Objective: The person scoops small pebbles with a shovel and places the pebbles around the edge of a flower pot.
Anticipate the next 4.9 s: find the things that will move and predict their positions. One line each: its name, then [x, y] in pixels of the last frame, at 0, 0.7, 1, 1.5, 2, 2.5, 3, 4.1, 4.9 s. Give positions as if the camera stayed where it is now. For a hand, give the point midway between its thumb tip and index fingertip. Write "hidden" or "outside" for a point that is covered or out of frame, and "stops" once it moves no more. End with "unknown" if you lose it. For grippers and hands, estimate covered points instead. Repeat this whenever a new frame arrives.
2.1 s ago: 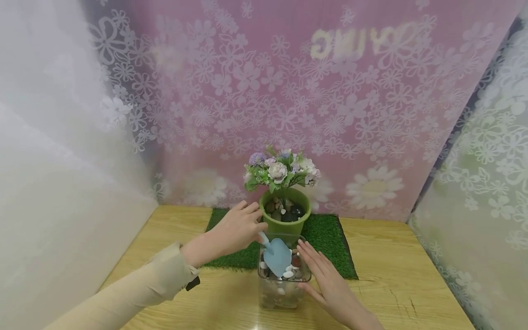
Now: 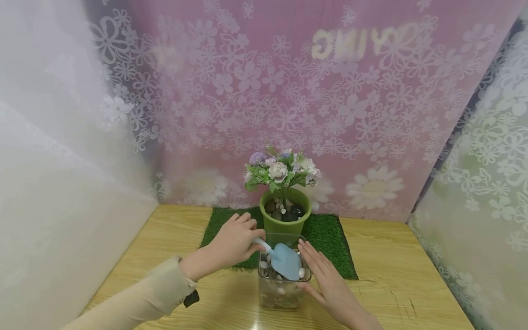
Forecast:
small light blue shovel: [281, 258] [281, 260] [282, 260] [269, 242] [268, 218] [279, 207] [288, 202] [282, 204] [275, 251]
white pebble: [301, 272] [304, 270] [305, 270] [291, 247] [288, 221] [297, 208] [301, 204] stops
left hand: [269, 245] [267, 249] [265, 250] [252, 235] [252, 215] [265, 206] [280, 199] [267, 200] [263, 240]

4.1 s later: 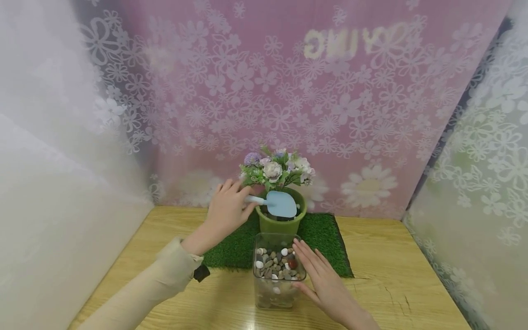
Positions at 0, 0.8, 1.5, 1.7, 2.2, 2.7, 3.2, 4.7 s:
small light blue shovel: [276, 204] [270, 250] [278, 260] [277, 262] [273, 257] [270, 255] [263, 238] [282, 201]
reddish brown pebble: [293, 263] [293, 263] [295, 269] [297, 272] [296, 263] [291, 261] [283, 241] [295, 201]
left hand: [261, 200] [258, 240] [264, 250] [262, 251] [256, 250] [251, 247] [246, 233] [274, 200]

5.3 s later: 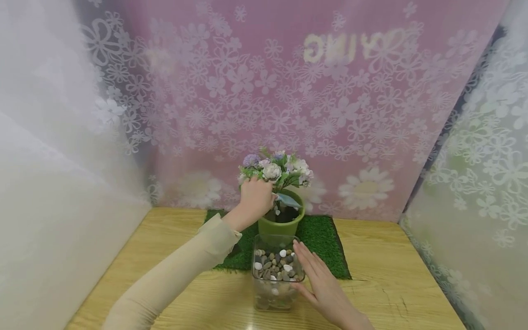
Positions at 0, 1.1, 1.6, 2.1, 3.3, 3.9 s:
small light blue shovel: [285, 200] [266, 232] [268, 244] [269, 240] [273, 253] [275, 254]
left hand: [277, 196] [256, 217] [268, 223] [269, 224] [270, 235] [268, 239]

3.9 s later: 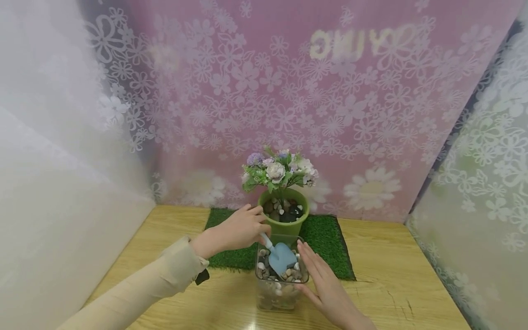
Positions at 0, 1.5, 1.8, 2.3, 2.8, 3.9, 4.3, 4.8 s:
small light blue shovel: [279, 255] [278, 257] [280, 255] [279, 259] [277, 257] [253, 227] [254, 212] [268, 210]
scoopful of beige pebbles: hidden [293, 270] [293, 266] [294, 270] [294, 270] [270, 231] [270, 214] [284, 211]
left hand: [272, 240] [269, 243] [271, 243] [268, 247] [265, 248] [237, 224] [239, 211] [257, 210]

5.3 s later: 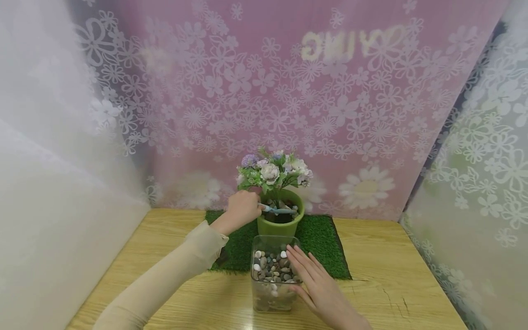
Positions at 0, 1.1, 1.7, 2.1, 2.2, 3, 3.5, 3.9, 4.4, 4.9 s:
small light blue shovel: [276, 210] [260, 210] [255, 205] [252, 214] [254, 218] [267, 252] [267, 256] [267, 257] [274, 259] [272, 259]
left hand: [264, 209] [248, 208] [239, 205] [235, 212] [237, 215] [266, 231] [270, 235] [268, 236] [270, 239] [264, 240]

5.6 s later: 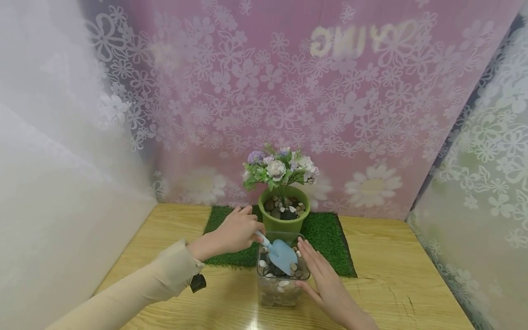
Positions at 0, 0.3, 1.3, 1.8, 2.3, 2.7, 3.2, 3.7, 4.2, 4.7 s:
small light blue shovel: [279, 253] [282, 256] [275, 252] [270, 248] [265, 221] [256, 200] [258, 194] [259, 197] [265, 227] [271, 245]
scoopful of brown and gray pebbles: [294, 268] [296, 270] [294, 264] [289, 256] [284, 225] [273, 205] hidden hidden hidden hidden
left hand: [270, 240] [272, 242] [258, 242] [252, 240] [247, 216] [243, 198] [251, 186] [244, 192] [249, 212] [266, 225]

